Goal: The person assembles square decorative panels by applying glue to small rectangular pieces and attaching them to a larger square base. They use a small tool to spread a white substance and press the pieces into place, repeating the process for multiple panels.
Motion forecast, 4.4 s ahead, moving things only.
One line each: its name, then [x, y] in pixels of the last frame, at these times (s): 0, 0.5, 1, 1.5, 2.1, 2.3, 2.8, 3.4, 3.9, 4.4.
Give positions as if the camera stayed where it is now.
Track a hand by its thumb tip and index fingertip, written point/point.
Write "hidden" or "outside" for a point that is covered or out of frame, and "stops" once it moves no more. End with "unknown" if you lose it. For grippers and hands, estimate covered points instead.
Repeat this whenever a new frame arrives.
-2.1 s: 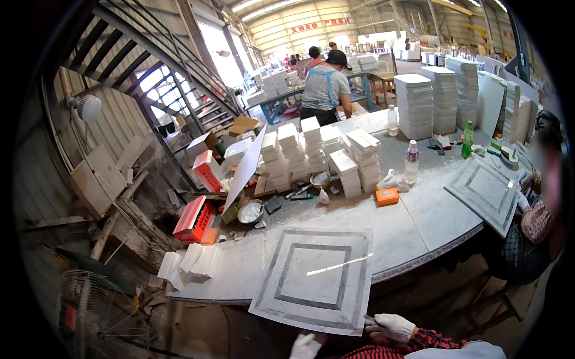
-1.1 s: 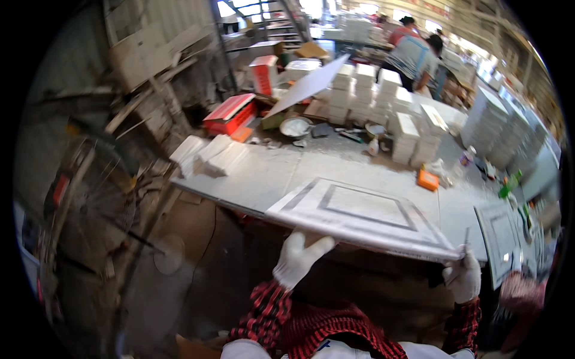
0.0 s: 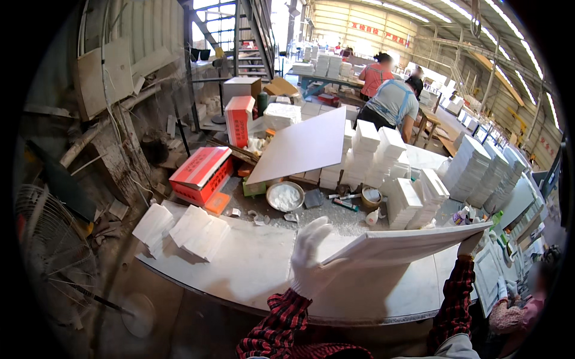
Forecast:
square marble panel with grey inlaid frames: [404, 247] [406, 263] [399, 306] [365, 323] [350, 318] [352, 317] [351, 318] [365, 285] [354, 283] [360, 276]
thin metal scraper blade: hidden hidden hidden hidden hidden hidden hidden [367, 279] [353, 266] [365, 272]
left hand: [349, 253]/[331, 230] [361, 271]/[354, 262] [353, 300]/[352, 290] [348, 306]/[340, 299] [329, 300]/[320, 294] [340, 296]/[339, 280] [339, 291]/[343, 272] [338, 289]/[339, 274] [336, 289]/[337, 276] [344, 291]/[345, 275]
right hand: [482, 226]/[476, 217] [462, 254]/[477, 244] [467, 309]/[475, 302] [422, 328]/[412, 323] [405, 334]/[395, 330] [405, 334]/[396, 330] [403, 337]/[396, 333] [377, 288]/[370, 285] [364, 276]/[355, 273] [377, 277]/[368, 276]

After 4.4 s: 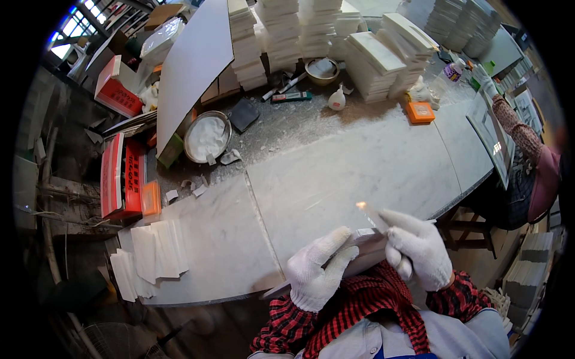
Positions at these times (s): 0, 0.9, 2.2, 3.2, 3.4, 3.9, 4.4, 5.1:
square marble panel with grey inlaid frames: [367, 253] [372, 247] [355, 254] [375, 250] stops
thin metal scraper blade: [371, 218] [297, 142] [215, 146] [389, 192] [388, 202] [385, 204] [384, 204] [381, 207]
left hand: [351, 251]/[343, 231] [352, 252]/[343, 211] [343, 245]/[358, 210] [356, 247]/[344, 210] [359, 248]/[342, 213] [360, 251]/[345, 214] stops
right hand: [394, 230]/[377, 217] [319, 144]/[312, 146] [220, 139]/[221, 137] [407, 169]/[400, 168] [405, 179]/[399, 178] [400, 184]/[393, 181] stops

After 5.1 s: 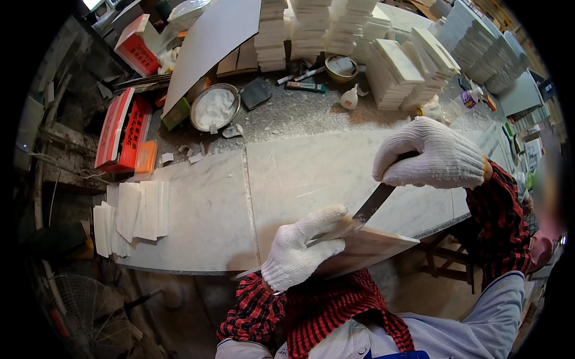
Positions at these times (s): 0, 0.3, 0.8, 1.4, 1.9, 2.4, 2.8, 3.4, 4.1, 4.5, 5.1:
thin metal scraper blade: [374, 204] [377, 208] [392, 162] [253, 102] hidden hidden hidden hidden hidden hidden hidden
small white glue bottle: [349, 99] [349, 99] [349, 99] [349, 99] [349, 99] [357, 99] [407, 200] [402, 219] [399, 217] [400, 214] [403, 208]
left hand: [338, 248]/[337, 209] [339, 245]/[341, 209] [339, 243]/[341, 207] [341, 246]/[342, 212] [342, 248]/[345, 215] [341, 250]/[342, 214] [340, 247]/[341, 211] [339, 246]/[341, 208] [341, 244]/[340, 205] [339, 248]/[324, 184] [340, 244]/[314, 182]
right hand: [394, 180]/[388, 178] [403, 187]/[394, 180] [419, 152]/[410, 148] [264, 100]/[260, 97] [318, 111]/[315, 108] [354, 106]/[356, 100] [411, 210]/[399, 192] [407, 226]/[401, 212] [404, 222]/[400, 209] [403, 219]/[400, 207] [409, 210]/[401, 201]

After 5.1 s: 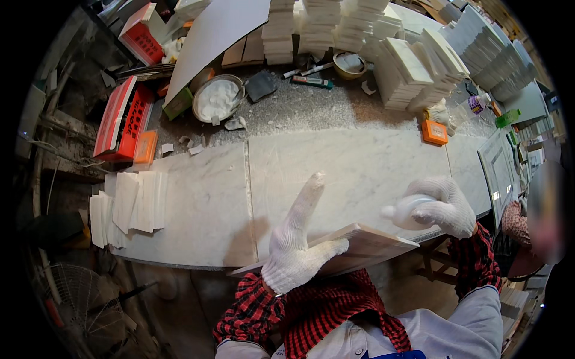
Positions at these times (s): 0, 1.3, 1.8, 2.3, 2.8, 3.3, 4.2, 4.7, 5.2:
square marble panel with grey inlaid frames: [357, 251] [352, 249] [336, 255] [329, 252] [310, 262] [229, 251] [261, 229] [286, 244] [329, 266]
small white glue bottle: [409, 212] [354, 100] stops
left hand: [341, 245]/[318, 179] [339, 240]/[315, 178] [300, 255]/[267, 202] [273, 266]/[271, 258] [240, 291]/[232, 280] [159, 302]/[145, 295] [169, 310]/[170, 312] [174, 328]/[175, 309] [279, 338]/[298, 318]
right hand: [415, 214]/[406, 204] [391, 171]/[385, 156] [378, 248]/[380, 238] [377, 242]/[378, 233] [389, 263]/[393, 243] [441, 262]/[433, 196] [343, 160]/[338, 135] [358, 165]/[353, 138] [366, 241]/[354, 227]

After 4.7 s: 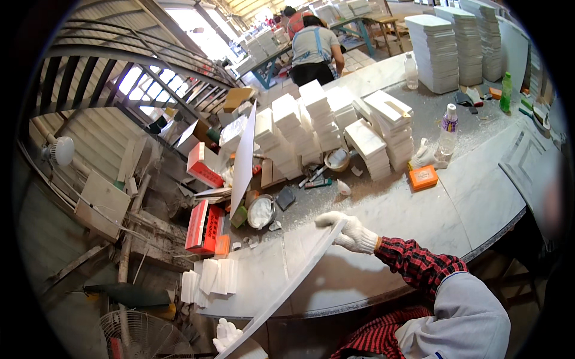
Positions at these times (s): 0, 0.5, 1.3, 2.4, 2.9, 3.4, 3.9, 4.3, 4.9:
square marble panel with grey inlaid frames: [287, 287] [329, 306] [344, 301] [334, 284] [351, 292] [325, 287] [325, 285] [326, 279] [319, 274]
left hand: [221, 335]/[226, 326] [282, 347]/[300, 339] [317, 350]/[312, 337] [272, 310]/[274, 304] [319, 332]/[327, 326] [337, 339]/[333, 341] [320, 264]/[295, 246] [324, 263]/[304, 248] [325, 262]/[301, 247]
right hand: [327, 236]/[322, 220] [370, 289]/[361, 280] [420, 279]/[407, 271] [381, 252]/[377, 245] [349, 264]/[348, 257] [338, 265]/[340, 257] [335, 265]/[339, 256] [293, 217]/[296, 207] [274, 205]/[276, 205]

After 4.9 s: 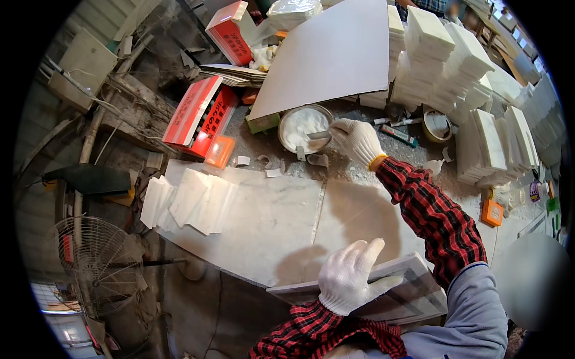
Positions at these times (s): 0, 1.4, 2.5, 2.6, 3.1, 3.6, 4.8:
square marble panel with grey inlaid frames: [391, 294] [391, 297] [404, 312] [404, 312] [406, 309] stops
thin metal scraper blade: [320, 135] [317, 131] [432, 242] [431, 242] [433, 245] [433, 246] [443, 208]
left hand: [398, 275]/[379, 241] [397, 273]/[377, 242] [404, 261]/[391, 211] [404, 261]/[392, 211] [403, 262]/[391, 213] [404, 263]/[392, 214] [400, 263]/[397, 222]
right hand: [334, 131]/[333, 131] [339, 132]/[332, 128] [462, 247]/[454, 235] [461, 248]/[453, 237] [458, 253]/[454, 240] [456, 257]/[454, 243] [467, 216]/[463, 199]

